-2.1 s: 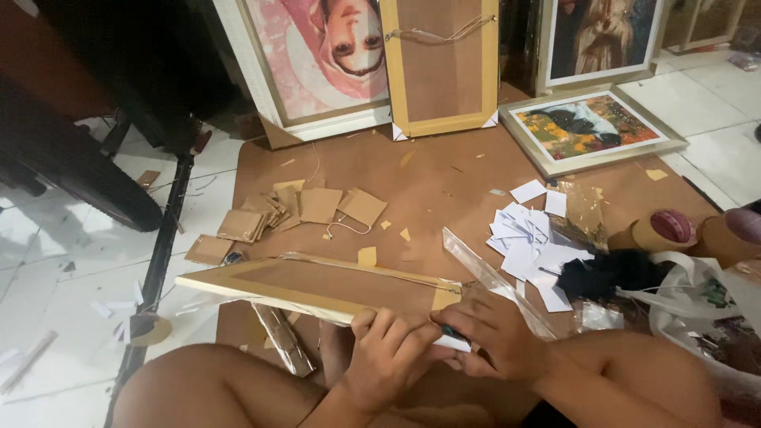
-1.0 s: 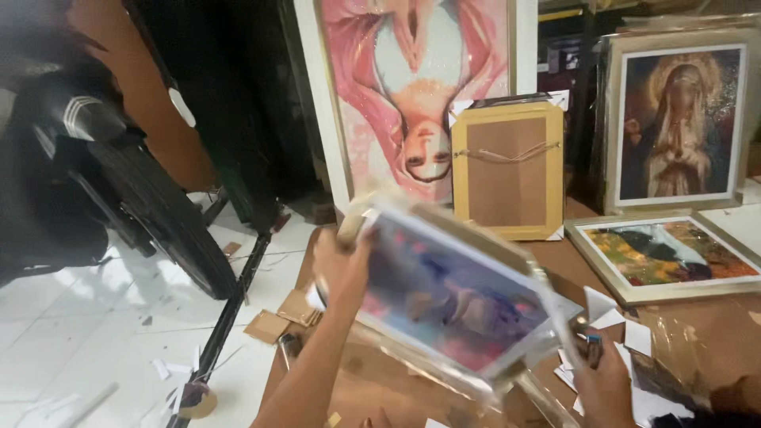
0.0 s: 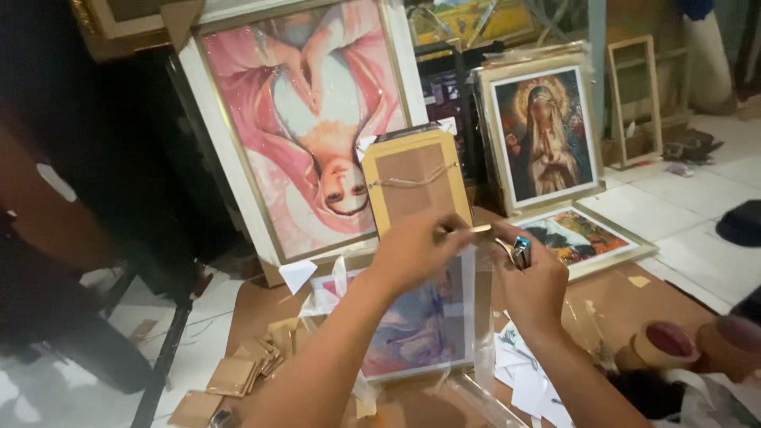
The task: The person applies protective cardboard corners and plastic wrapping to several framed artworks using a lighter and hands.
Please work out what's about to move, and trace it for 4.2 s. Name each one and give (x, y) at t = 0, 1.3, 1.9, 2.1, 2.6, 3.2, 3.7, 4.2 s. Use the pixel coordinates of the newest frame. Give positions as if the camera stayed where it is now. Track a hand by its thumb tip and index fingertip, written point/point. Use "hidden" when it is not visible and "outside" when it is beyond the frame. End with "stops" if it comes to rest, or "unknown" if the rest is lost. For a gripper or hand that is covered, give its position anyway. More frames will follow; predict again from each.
framed swan picture: (410, 309) (413, 304) (425, 315) (433, 314) (433, 314) (419, 315) (415, 348) (404, 343)
small blue and metal stapler: (521, 251) (535, 318) (533, 270) (532, 272) (530, 276) (509, 285) (536, 292) (523, 316)
white paper corner piece: hidden (526, 350) (490, 242) (485, 247) (487, 247) (485, 240) (480, 297) (476, 300)
left hand: (470, 236)/(465, 231) (478, 232)/(460, 233) (470, 259)/(461, 259) (499, 262)/(466, 258) (492, 251)/(466, 246) (493, 249)/(454, 249) (490, 310)/(492, 293) (482, 306)/(468, 295)
right hand: (492, 251)/(499, 237) (519, 327)/(537, 311) (503, 258)/(505, 259) (504, 261)/(505, 259) (502, 261)/(508, 259) (496, 280)/(510, 244) (488, 317)/(507, 289) (485, 314)/(484, 295)

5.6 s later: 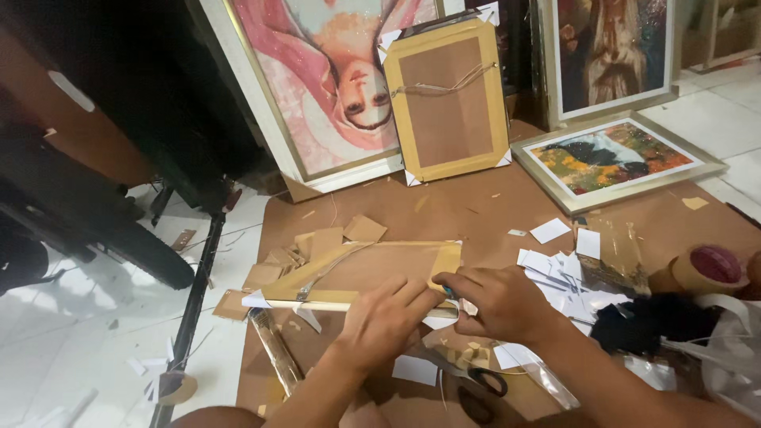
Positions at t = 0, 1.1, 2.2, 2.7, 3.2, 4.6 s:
framed swan picture: (357, 279) hidden (307, 313) (326, 317) hidden (438, 103)
small blue and metal stapler: (453, 296) (522, 166) (447, 325) (439, 327) (515, 261) hidden
white paper corner piece: (440, 319) (465, 180) (436, 344) (437, 344) (461, 184) hidden
left hand: (414, 314)/(434, 301) (468, 171)/(456, 172) (443, 352)/(425, 322) (437, 350)/(421, 323) (423, 183)/(432, 166) (447, 199)/(439, 185)
right hand: (470, 308)/(442, 281) (490, 179)/(503, 143) (438, 354)/(417, 303) (437, 347)/(419, 312) (512, 265)/(519, 267) (472, 175)/(481, 163)

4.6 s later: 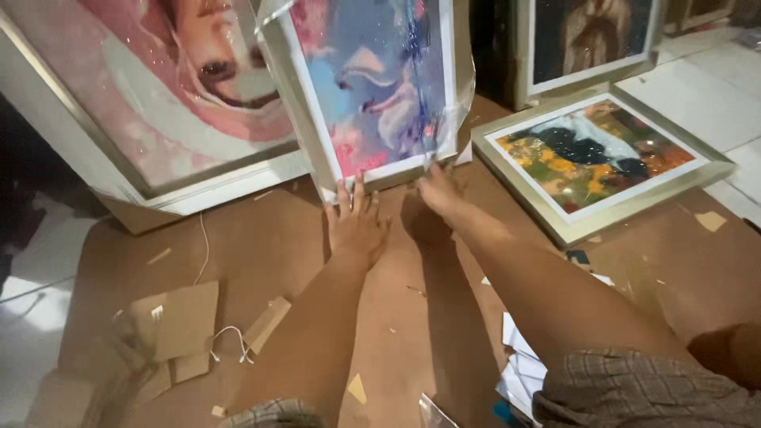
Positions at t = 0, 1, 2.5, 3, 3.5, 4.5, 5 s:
framed swan picture: (371, 77) (397, 69) stops
framed cat picture: (592, 152) (619, 159) outside (446, 339) (452, 280) (483, 252) (497, 264)
left hand: (388, 220)/(374, 196) (394, 267)/(377, 226) unknown
right hand: (421, 180)/(431, 159) (567, 204)/(564, 207) outside unknown

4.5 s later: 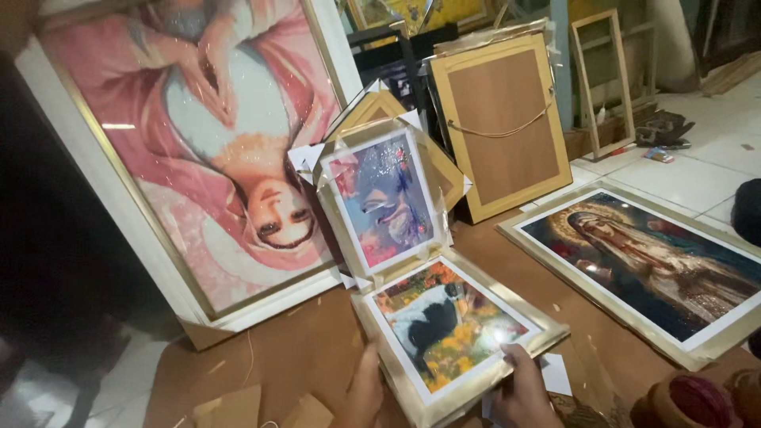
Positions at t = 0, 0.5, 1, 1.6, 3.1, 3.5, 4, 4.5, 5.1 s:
framed cat picture: (449, 329) (460, 337) (440, 336) (313, 426) outside outside outside outside outside
white paper corner piece: hidden hidden hidden hidden hidden hidden hidden (491, 357) (358, 413)
right hand: (497, 345)/(492, 345) (502, 349)/(503, 351) (562, 360)/(547, 343) (429, 374)/(439, 369) (424, 406)/(426, 384) (520, 353)/(507, 333) (508, 396)/(504, 392) (514, 350)/(507, 351) (372, 426)/(381, 394)

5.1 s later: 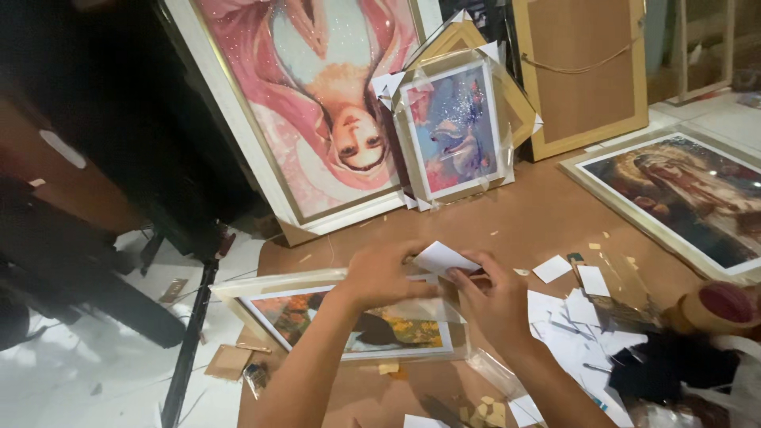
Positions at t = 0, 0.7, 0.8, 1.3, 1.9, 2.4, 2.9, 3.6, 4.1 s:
framed cat picture: (351, 319) (345, 310) (344, 311) (349, 315) (338, 317) (316, 341) (319, 394) (317, 391) (325, 319)
small blue and metal stapler: (560, 374) (560, 374) (560, 374) (560, 374) (560, 374) (507, 301) (462, 393) (465, 388) (466, 255)
white paper corner piece: (445, 259) (439, 248) (440, 248) (435, 253) (437, 252) (445, 305) outside (454, 424) (433, 279)
left hand: (447, 289)/(437, 255) (442, 255)/(430, 250) (443, 255)/(431, 247) (445, 262)/(431, 252) (441, 264)/(434, 245) (445, 317)/(441, 297) (424, 423)/(447, 403) outside/(442, 400) (427, 277)/(413, 273)
right hand: (452, 274)/(460, 255) (435, 297)/(458, 256) (437, 298)/(458, 256) (453, 270)/(462, 244) (507, 349)/(500, 349) (499, 308)/(502, 277) outside/(454, 381) (485, 427)/(451, 385) (446, 267)/(464, 275)

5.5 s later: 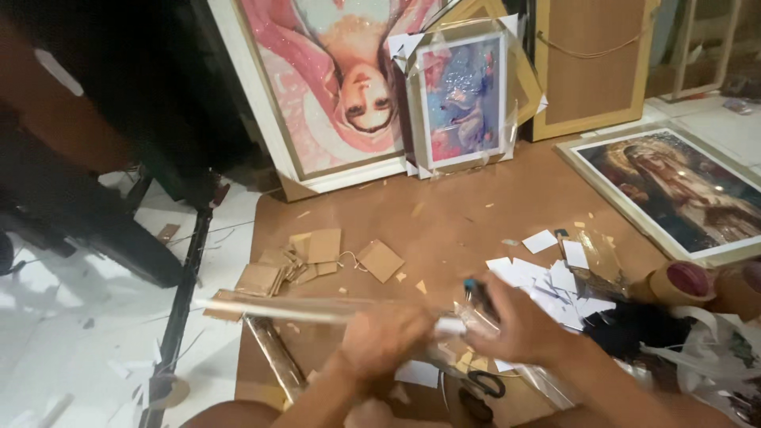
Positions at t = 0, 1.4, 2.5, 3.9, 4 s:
framed cat picture: (327, 315) (351, 276) (373, 243) (378, 228) (376, 228)
small blue and metal stapler: (478, 297) (485, 244) (542, 291) (523, 180) (523, 180)
white paper corner piece: (449, 325) (448, 249) hidden hidden hidden
left hand: (434, 333)/(434, 317) (381, 223)/(376, 212) (399, 205)/(411, 177) (447, 118)/(434, 179) (448, 119)/(437, 178)
right hand: (465, 336)/(461, 278) (462, 253)/(467, 247) (543, 296)/(531, 285) (474, 178)/(513, 137) (477, 178)/(516, 137)

